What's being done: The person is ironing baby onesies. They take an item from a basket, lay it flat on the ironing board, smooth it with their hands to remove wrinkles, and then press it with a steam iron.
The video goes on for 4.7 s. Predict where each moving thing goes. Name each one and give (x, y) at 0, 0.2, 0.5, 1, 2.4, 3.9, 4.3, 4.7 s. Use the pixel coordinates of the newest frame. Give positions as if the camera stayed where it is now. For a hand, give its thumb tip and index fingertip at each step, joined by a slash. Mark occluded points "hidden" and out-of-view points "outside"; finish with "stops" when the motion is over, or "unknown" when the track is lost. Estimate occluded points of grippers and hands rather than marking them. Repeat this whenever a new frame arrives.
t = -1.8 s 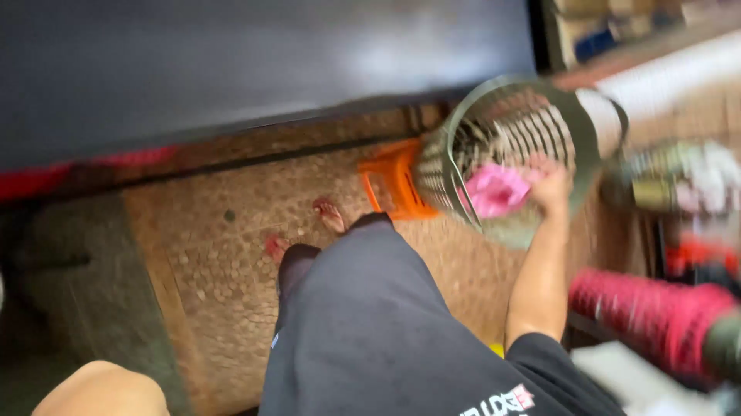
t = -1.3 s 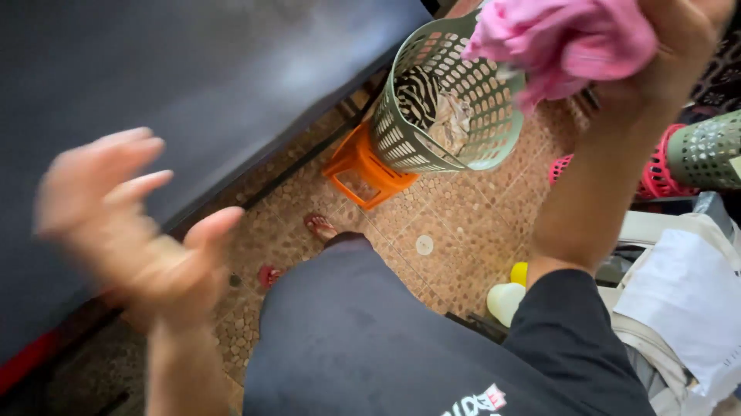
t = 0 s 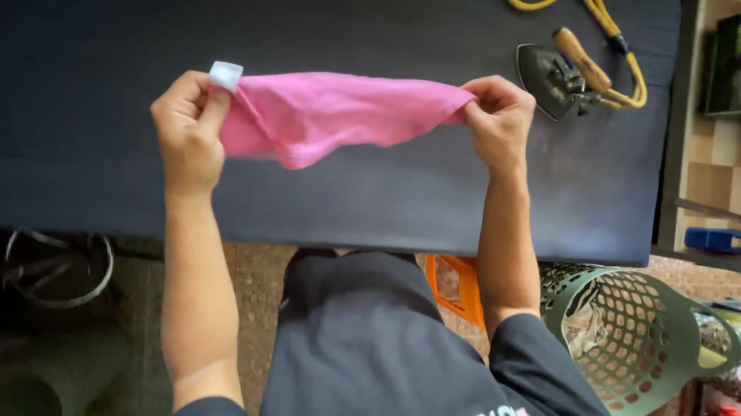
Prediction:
pink baby onesie with cartoon print: (336, 113) (344, 129) (318, 148) (338, 130) (363, 138) (355, 168) (413, 208) (446, 196)
left hand: (220, 91)/(231, 103) (235, 92)/(249, 96) (285, 121)/(273, 88) (292, 84)/(296, 84) (339, 185)/(345, 176) (349, 248)/(364, 246) (382, 291)/(385, 290) (384, 277)/(404, 234)
right hand: (456, 106)/(453, 97) (486, 99)/(476, 89) (391, 133)/(387, 120) (436, 146)/(433, 127) (348, 218)/(348, 212) (390, 224)/(393, 217) (417, 243)/(418, 236) (447, 193)/(447, 185)

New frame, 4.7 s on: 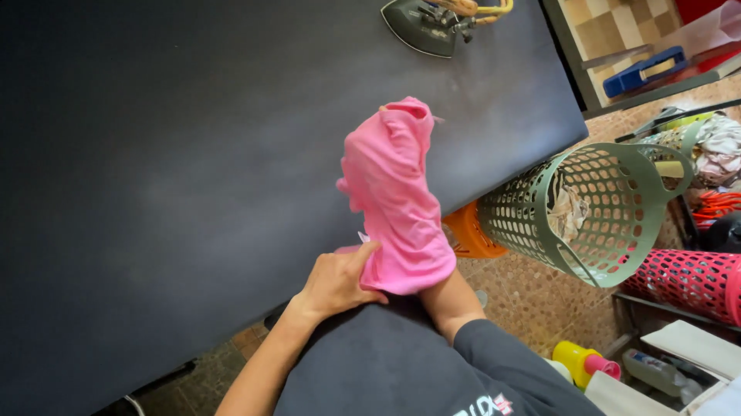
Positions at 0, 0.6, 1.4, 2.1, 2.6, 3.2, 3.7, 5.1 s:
pink baby onesie with cartoon print: (396, 196) (342, 226) (363, 193) (335, 208) (360, 192) (345, 191) (365, 189) (327, 195)
left hand: (385, 295)/(381, 249) (258, 234)/(264, 230) (334, 202)/(333, 196) (291, 183)/(303, 195) (368, 195)/(361, 191) (319, 183)/(313, 201) (322, 175)/(328, 175) (282, 193)/(291, 193)
right hand: (395, 194)/(392, 186) (407, 194)/(401, 193) (388, 158)/(397, 156) (359, 229)/(365, 222) (365, 163)/(363, 151) (374, 180)/(370, 182) (395, 168)/(394, 166) (370, 214)/(369, 212)

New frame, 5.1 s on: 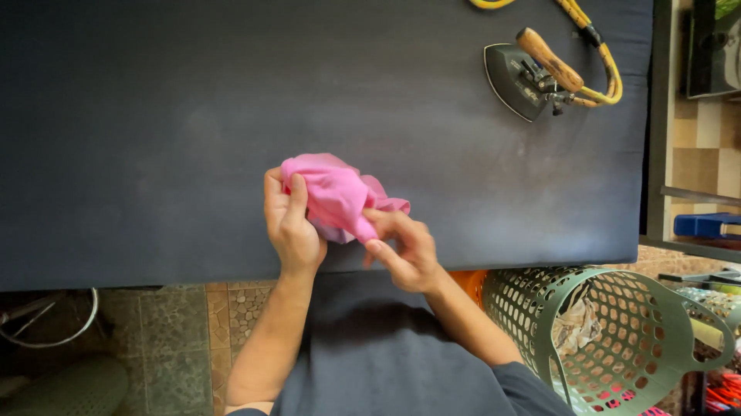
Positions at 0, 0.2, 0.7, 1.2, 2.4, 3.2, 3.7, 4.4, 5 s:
pink baby onesie with cartoon print: (336, 196) (343, 203) (348, 208) (349, 214) (342, 200) (339, 190) (341, 139) (348, 117) (337, 148)
left hand: (293, 174)/(302, 178) (312, 182)/(314, 187) (328, 171)/(332, 175) (340, 171)/(345, 179) (311, 173)/(305, 159) (290, 214)/(292, 212) (279, 61)/(260, 18) (309, 153)/(305, 148) (301, 120)/(282, 141)
right hand: (368, 236)/(369, 234) (402, 206)/(385, 165) (366, 226)/(374, 200) (371, 198)/(367, 195) (395, 185)/(400, 145) (481, 166)/(477, 164) (487, 51)/(494, 35) (343, 176)/(348, 162) (365, 166)/(361, 151)

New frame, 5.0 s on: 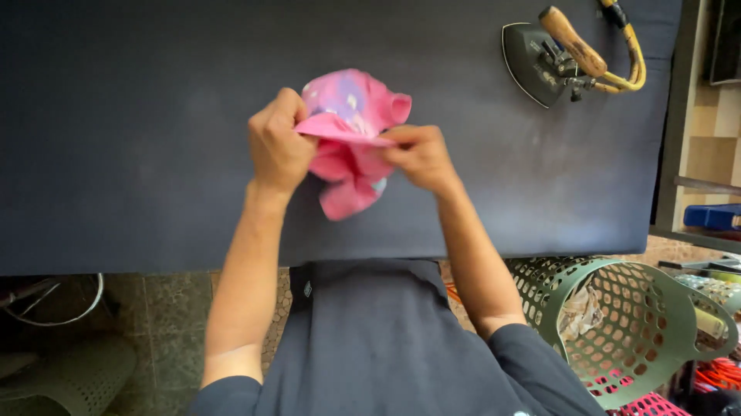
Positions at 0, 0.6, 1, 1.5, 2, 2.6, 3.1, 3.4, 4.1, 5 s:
pink baby onesie with cartoon print: (351, 136) (324, 161) (297, 146) (297, 83) outside (346, 122) (350, 143) (348, 145) (345, 146) (343, 139)
left hand: (314, 107)/(295, 129) (305, 124)/(316, 78) (273, 151)/(278, 139) (248, 9)/(252, 30) outside (324, 195)/(304, 181) (321, 221)/(306, 209) (330, 206)/(310, 188) (311, 205)/(307, 200) (258, 95)/(249, 101)
right hand: (379, 155)/(375, 139) (350, 137)/(360, 121) (327, 156)/(315, 168) (329, 88)/(346, 76) outside (396, 187)/(415, 174) (396, 207)/(412, 190) (387, 227)/(408, 186) (397, 195)/(400, 195) (400, 79)/(401, 65)

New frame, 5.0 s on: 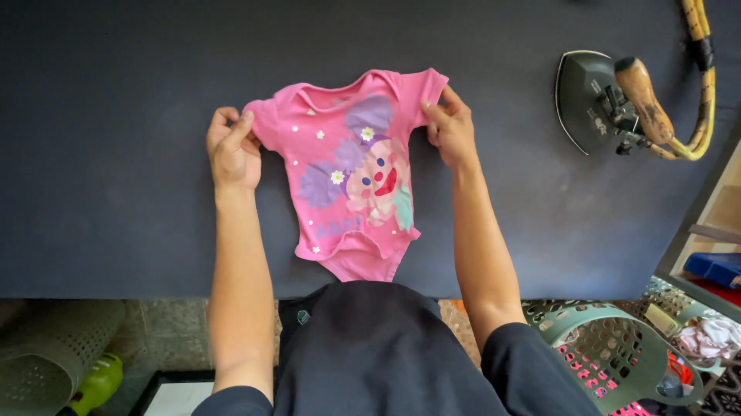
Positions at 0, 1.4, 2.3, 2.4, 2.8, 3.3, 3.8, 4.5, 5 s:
pink baby onesie with cartoon print: (350, 171) (359, 180) (358, 189) (355, 189) (357, 196) (348, 186) (348, 179) (388, 125) (386, 113)
left hand: (249, 111)/(237, 116) (310, 163)/(309, 157) (304, 162)/(297, 154) (305, 166)/(300, 157) (307, 183)/(303, 184) (216, 178)/(219, 176) (241, 149)/(228, 147) (298, 19)/(263, 1) (311, 53)/(306, 49)
right hand: (425, 103)/(429, 82) (342, 160)/(342, 149) (354, 172)/(348, 162) (343, 186)/(351, 158) (352, 175)/(352, 177) (293, 206)/(315, 194) (412, 95)/(413, 93) (507, 60)/(531, 36) (476, 62)/(516, 56)

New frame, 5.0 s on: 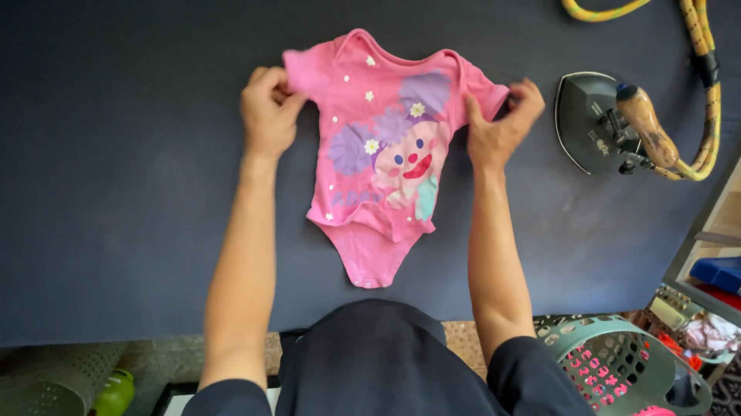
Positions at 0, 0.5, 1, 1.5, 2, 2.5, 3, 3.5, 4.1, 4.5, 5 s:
pink baby onesie with cartoon print: (380, 150) (386, 149) (387, 137) (386, 141) (382, 146) (387, 175) (394, 160) (397, 171) (394, 178) (392, 192) (390, 205)
left hand: (300, 94)/(295, 92) (311, 69)/(299, 78) (297, 66)/(290, 55) (348, 221)/(330, 190) (359, 251)/(347, 255) (344, 264)/(337, 265) (299, 224)/(291, 226) (315, 217)/(320, 222) (332, 238)/(328, 236) (329, 233)/(321, 243) (341, 239)/(327, 222)
right hand: (471, 94)/(512, 89) (487, 86)/(489, 102) (487, 89)/(500, 95) (404, 219)/(436, 194) (380, 238)/(380, 232) (413, 253)/(421, 252) (439, 233)/(449, 233) (434, 238)/(449, 227) (386, 301)/(389, 307) (435, 262)/(461, 254) (410, 233)/(427, 220)

